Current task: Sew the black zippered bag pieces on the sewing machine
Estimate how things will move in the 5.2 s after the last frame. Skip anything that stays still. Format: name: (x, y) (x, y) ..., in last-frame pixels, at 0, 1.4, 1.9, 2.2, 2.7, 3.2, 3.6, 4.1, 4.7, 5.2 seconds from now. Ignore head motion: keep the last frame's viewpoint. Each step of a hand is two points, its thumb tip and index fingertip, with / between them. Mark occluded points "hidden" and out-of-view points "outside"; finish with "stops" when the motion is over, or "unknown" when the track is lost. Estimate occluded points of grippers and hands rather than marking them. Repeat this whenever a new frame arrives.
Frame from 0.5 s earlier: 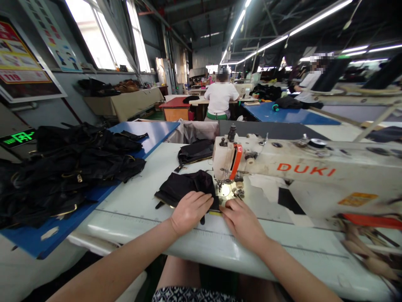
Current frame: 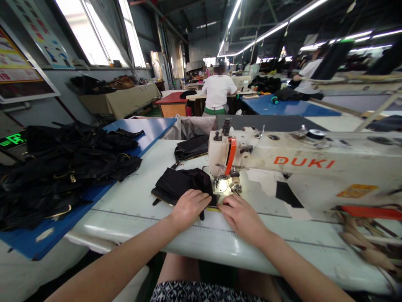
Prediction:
black zippered bag piece: (182, 186) (183, 185) (186, 180) (187, 177) (186, 175) (187, 175) (186, 174) (186, 173) (168, 196) (160, 248)
small black fabric tab: (214, 200) (214, 201) (216, 195) (216, 193) (217, 190) (217, 189) (214, 193) (209, 200) (201, 210) hidden
left hand: (206, 203)/(213, 199) (209, 205)/(212, 201) (211, 196)/(215, 192) (211, 193)/(215, 189) (210, 190)/(216, 187) (209, 190)/(216, 187) (208, 185)/(215, 183) (210, 184)/(215, 182) (189, 211)/(201, 206) (121, 203)/(134, 194)
right hand: (223, 211)/(216, 209) (222, 207)/(214, 205) (223, 198)/(218, 197) (223, 194)/(220, 195) (223, 193)/(221, 194) (224, 194)/(220, 193) (224, 193)/(221, 193) (226, 193)/(222, 194) (214, 207)/(205, 198) (178, 194)/(180, 188)

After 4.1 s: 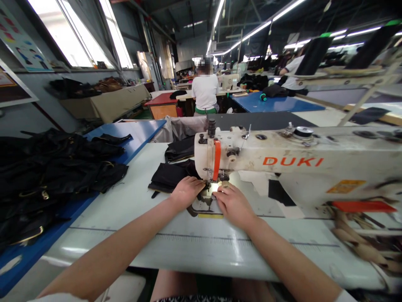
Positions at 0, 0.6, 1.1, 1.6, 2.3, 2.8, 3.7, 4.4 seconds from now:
black zippered bag piece: (175, 178) (154, 206) (138, 276) (145, 264) (129, 279) outside (152, 233) (154, 233)
small black fabric tab: (199, 206) (190, 219) hidden hidden hidden hidden hidden hidden
left hand: (201, 188)/(206, 186) (178, 222)/(190, 215) (90, 226)/(109, 211) (105, 268)/(118, 241) outside/(71, 295) (35, 237)/(62, 212) (193, 203)/(197, 199) (189, 205)/(193, 200)
right hand: (217, 197)/(213, 198) (204, 215)/(194, 205) (157, 210)/(162, 201) (161, 201)/(168, 197) (156, 208)/(166, 199) (68, 257)/(60, 246) (190, 208)/(193, 212) (191, 208)/(193, 215)

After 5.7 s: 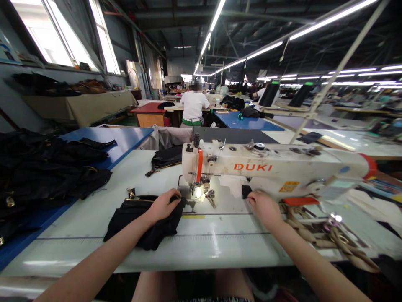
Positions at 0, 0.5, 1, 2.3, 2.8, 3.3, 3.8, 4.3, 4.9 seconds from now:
black zippered bag piece: (143, 222) (145, 223) (139, 226) (156, 231) (156, 232) (156, 233) (155, 233) (155, 232) (162, 216)
small black fabric tab: (246, 191) (239, 196) (186, 209) (191, 207) (191, 206) (191, 204) (192, 207) (190, 206) (193, 197)
left hand: (179, 199)/(180, 198) (178, 200)/(180, 198) (172, 200)/(174, 197) (185, 205)/(186, 203) (187, 205)/(188, 203) (186, 206)/(188, 203) (187, 210)/(189, 210) (183, 218)/(189, 211) (186, 205)/(191, 201)
right hand: (251, 197)/(249, 202) (241, 200)/(240, 199) (197, 209)/(193, 210) (196, 219)/(192, 217) (196, 218)/(192, 219) (196, 215)/(190, 215) (196, 215)/(191, 215) (196, 215)/(189, 212) (196, 203)/(192, 202)

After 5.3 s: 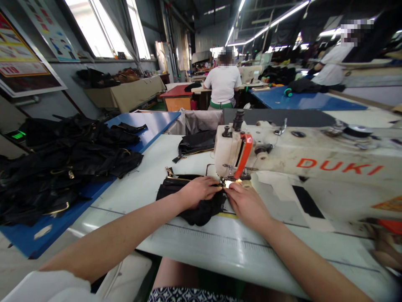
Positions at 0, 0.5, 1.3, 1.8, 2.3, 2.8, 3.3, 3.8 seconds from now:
black zippered bag piece: (190, 200) (190, 200) (190, 193) (187, 197) (170, 228) (157, 257) outside outside
left hand: (216, 194)/(222, 191) (216, 194)/(222, 191) (219, 188)/(222, 186) (215, 194)/(220, 190) (198, 217)/(196, 209) (182, 232)/(185, 227) unknown
right hand: (228, 194)/(224, 194) (229, 196)/(224, 194) (232, 196)/(227, 194) (232, 196)/(227, 196) (212, 210)/(205, 198) (211, 237)/(197, 223) outside outside/(228, 288)

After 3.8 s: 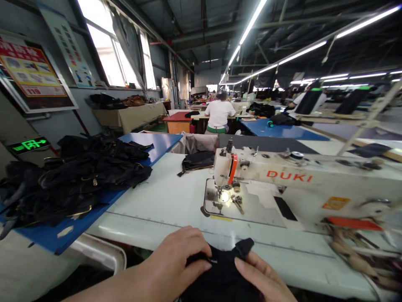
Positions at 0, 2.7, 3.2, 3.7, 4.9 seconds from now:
black zippered bag piece: (223, 277) (217, 282) (209, 279) (152, 249) (186, 210)
left hand: (205, 259)/(210, 260) (218, 259)/(216, 260) (209, 258)/(206, 256) (176, 205)/(177, 208) (215, 201)/(216, 201)
right hand: (240, 261)/(226, 245) (235, 263)/(234, 276) (238, 269)/(236, 275) (185, 233)/(188, 239) (222, 217)/(218, 216)

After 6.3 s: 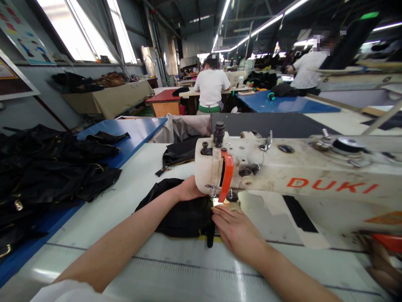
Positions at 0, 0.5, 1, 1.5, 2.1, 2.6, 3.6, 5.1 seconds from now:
black zippered bag piece: (175, 209) (175, 209) (166, 209) (165, 208) (168, 211) (166, 210) stops
left hand: (212, 195)/(216, 182) (209, 195)/(214, 188) (209, 233)/(212, 225) (205, 231)/(205, 226) (176, 221)/(180, 221) (206, 222)/(212, 214) (208, 219)/(212, 218) (204, 209)/(212, 210)
right hand: (217, 223)/(210, 219) (218, 224)/(210, 220) (217, 229)/(210, 227) (217, 229)/(210, 227) (219, 230)/(211, 230) (220, 231)/(212, 230) (222, 233)/(212, 231) (222, 231)/(211, 222)

